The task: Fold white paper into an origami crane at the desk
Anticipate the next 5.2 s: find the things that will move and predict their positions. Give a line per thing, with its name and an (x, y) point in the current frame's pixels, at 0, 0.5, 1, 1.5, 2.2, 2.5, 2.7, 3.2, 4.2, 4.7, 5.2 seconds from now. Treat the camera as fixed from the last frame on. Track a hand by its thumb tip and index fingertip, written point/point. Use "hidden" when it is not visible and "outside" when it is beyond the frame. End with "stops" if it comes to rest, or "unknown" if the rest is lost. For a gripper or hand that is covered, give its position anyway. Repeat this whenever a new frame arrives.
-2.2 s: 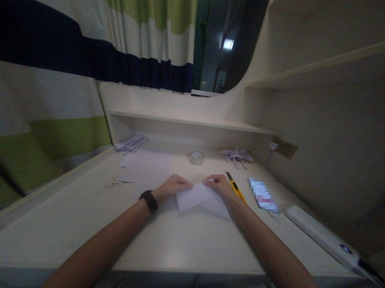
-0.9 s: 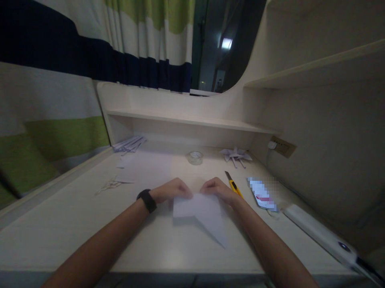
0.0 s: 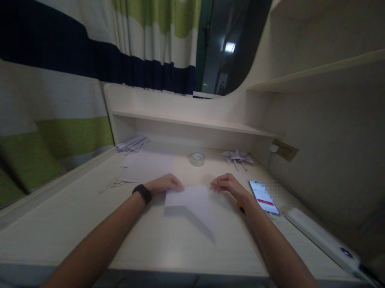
yellow utility knife: (241, 207) (241, 207) (241, 207) (239, 201) (237, 195) (217, 179) (210, 180) (211, 178) (209, 180) (211, 173) (210, 174)
white paper folded into a triangle: (196, 204) (205, 200) (204, 204) (195, 185) (191, 180) (188, 172) (185, 169) (184, 168) (184, 166) (182, 163) (182, 163)
left hand: (184, 191)/(182, 195) (187, 191)/(186, 196) (189, 186)/(187, 193) (192, 188)/(190, 186) (193, 184)/(194, 181) (189, 177)/(190, 174) (187, 176)/(189, 173) (186, 174)/(187, 171) (188, 176)/(189, 178) stops
right hand: (214, 184)/(211, 187) (210, 182)/(212, 186) (206, 186)/(209, 189) (223, 174)/(225, 179) (233, 188)/(236, 186) (221, 184)/(221, 183) (215, 184)/(215, 183) (214, 183)/(214, 181) (209, 184)/(208, 181) (213, 177)/(213, 173) (213, 178)/(212, 174)

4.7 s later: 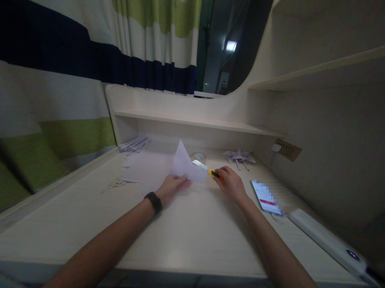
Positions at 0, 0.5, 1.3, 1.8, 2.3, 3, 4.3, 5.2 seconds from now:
yellow utility knife: (212, 173) (212, 175) (211, 176) (211, 187) (209, 192) (214, 202) (215, 204) (215, 206)
white paper folded into a triangle: (183, 163) (183, 163) (183, 162) (188, 177) (190, 193) (196, 195) (201, 199) (201, 199)
left hand: (189, 176)/(190, 176) (188, 175)/(189, 177) (187, 174)/(188, 176) (189, 174)/(192, 185) (195, 205)/(197, 188) (197, 198)/(196, 190) (197, 198)/(199, 188) (197, 199)/(200, 189)
right hand: (214, 177)/(214, 173) (214, 179)/(214, 175) (213, 180)/(212, 176) (210, 189)/(208, 187) (211, 194)/(212, 196) (220, 204)/(219, 207) (216, 207)/(214, 204) (217, 209)/(213, 206)

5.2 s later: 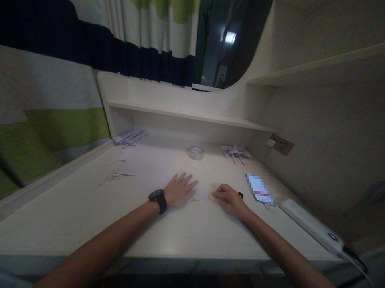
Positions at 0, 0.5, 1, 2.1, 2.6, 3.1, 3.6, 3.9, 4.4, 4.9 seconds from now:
yellow utility knife: (213, 197) (218, 197) (217, 195) (215, 196) (212, 196) (212, 197) (212, 198) (213, 198) (217, 195) (222, 188)
left hand: (195, 191)/(198, 182) (194, 193)/(198, 181) (197, 200)/(193, 193) (196, 187)/(197, 186) (189, 194)/(194, 184) (190, 194)/(196, 186) (190, 194)/(196, 186) (191, 194)/(195, 186) (193, 197)/(192, 185) (188, 189)/(187, 187)
right hand: (214, 200)/(210, 197) (220, 199)/(215, 195) (221, 197)/(216, 194) (217, 197)/(214, 197) (217, 198)/(213, 193) (214, 196)/(211, 196) (216, 199)/(212, 199) (217, 199)/(213, 199) (223, 197)/(217, 192) (229, 192)/(223, 186)

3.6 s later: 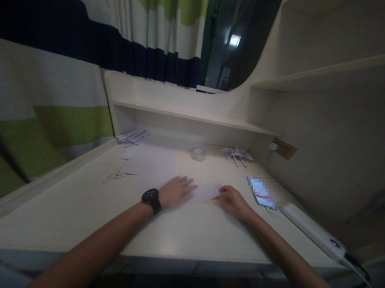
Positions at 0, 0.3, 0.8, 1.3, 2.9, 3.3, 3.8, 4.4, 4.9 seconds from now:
yellow utility knife: (214, 200) (215, 200) (219, 197) (224, 190) (218, 209) (216, 208) (219, 212) (215, 211) (214, 213)
white paper folded into a triangle: (198, 193) (198, 192) (199, 190) (198, 190) (192, 204) (201, 203) (207, 202) stops
left hand: (193, 195)/(198, 187) (193, 195)/(197, 187) (195, 199)/(195, 186) (190, 190)/(189, 188) (190, 190)/(200, 184) (205, 203)/(215, 196) (207, 208)/(211, 197) stops
right hand: (218, 201)/(214, 201) (219, 201)/(215, 200) (225, 199)/(219, 194) (231, 194)/(225, 188) (220, 209)/(214, 204) (218, 209)/(214, 205) (224, 216)/(219, 210) (217, 213)/(213, 209) (219, 216)/(216, 216)

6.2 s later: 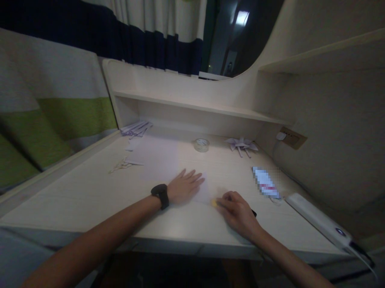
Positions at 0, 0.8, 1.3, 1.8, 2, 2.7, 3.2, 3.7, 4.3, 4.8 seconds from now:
yellow utility knife: (215, 203) (212, 204) (207, 203) (219, 211) (230, 203) (235, 178) (240, 171) stops
white paper folded into a triangle: (203, 191) (203, 191) (203, 191) (202, 185) (199, 186) (197, 172) (182, 157) (176, 156) (188, 158) hidden
white rectangular paper strip: hidden hidden hidden hidden hidden hidden (189, 187) (189, 187) (204, 184) (213, 166)
left hand: (199, 188)/(206, 180) (203, 195)/(206, 180) (201, 191)/(206, 180) (201, 190)/(200, 174) (197, 202)/(199, 180) (198, 177)/(199, 174) (186, 169)/(182, 157) (177, 166)/(173, 148) (183, 168)/(188, 162) (202, 171)/(205, 164)
right hand: (220, 206)/(216, 204) (216, 206)/(212, 204) (210, 206)/(207, 204) (223, 213)/(217, 209) (233, 205)/(226, 202) (234, 180)/(236, 183) (211, 173)/(213, 171) (200, 200)/(199, 186) (215, 190)/(212, 179) (219, 168)/(217, 165)

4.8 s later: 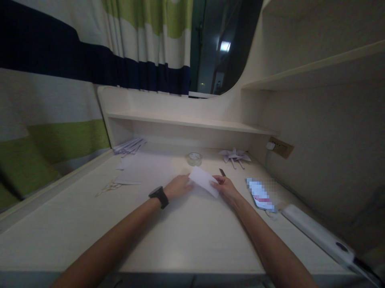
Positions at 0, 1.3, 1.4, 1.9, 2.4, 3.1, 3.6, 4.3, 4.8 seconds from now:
white rectangular paper strip: (205, 181) (190, 179) (192, 180) (190, 181) (192, 184) (189, 177) (191, 179) (191, 188) (190, 185)
left hand: (194, 187)/(197, 180) (183, 180)/(180, 171) (183, 181)/(182, 177) (187, 191)/(189, 183) (188, 185)/(189, 187) (186, 181)/(186, 184) (188, 183)/(187, 186) (189, 195)/(191, 183) (192, 190)/(192, 187)
right hand: (211, 183)/(209, 179) (203, 189)/(203, 174) (201, 190)/(200, 179) (201, 187)/(201, 182) (203, 184)/(203, 182) (207, 180)/(207, 180) (203, 183)/(204, 182) (202, 183)/(203, 181) (194, 188)/(195, 190)

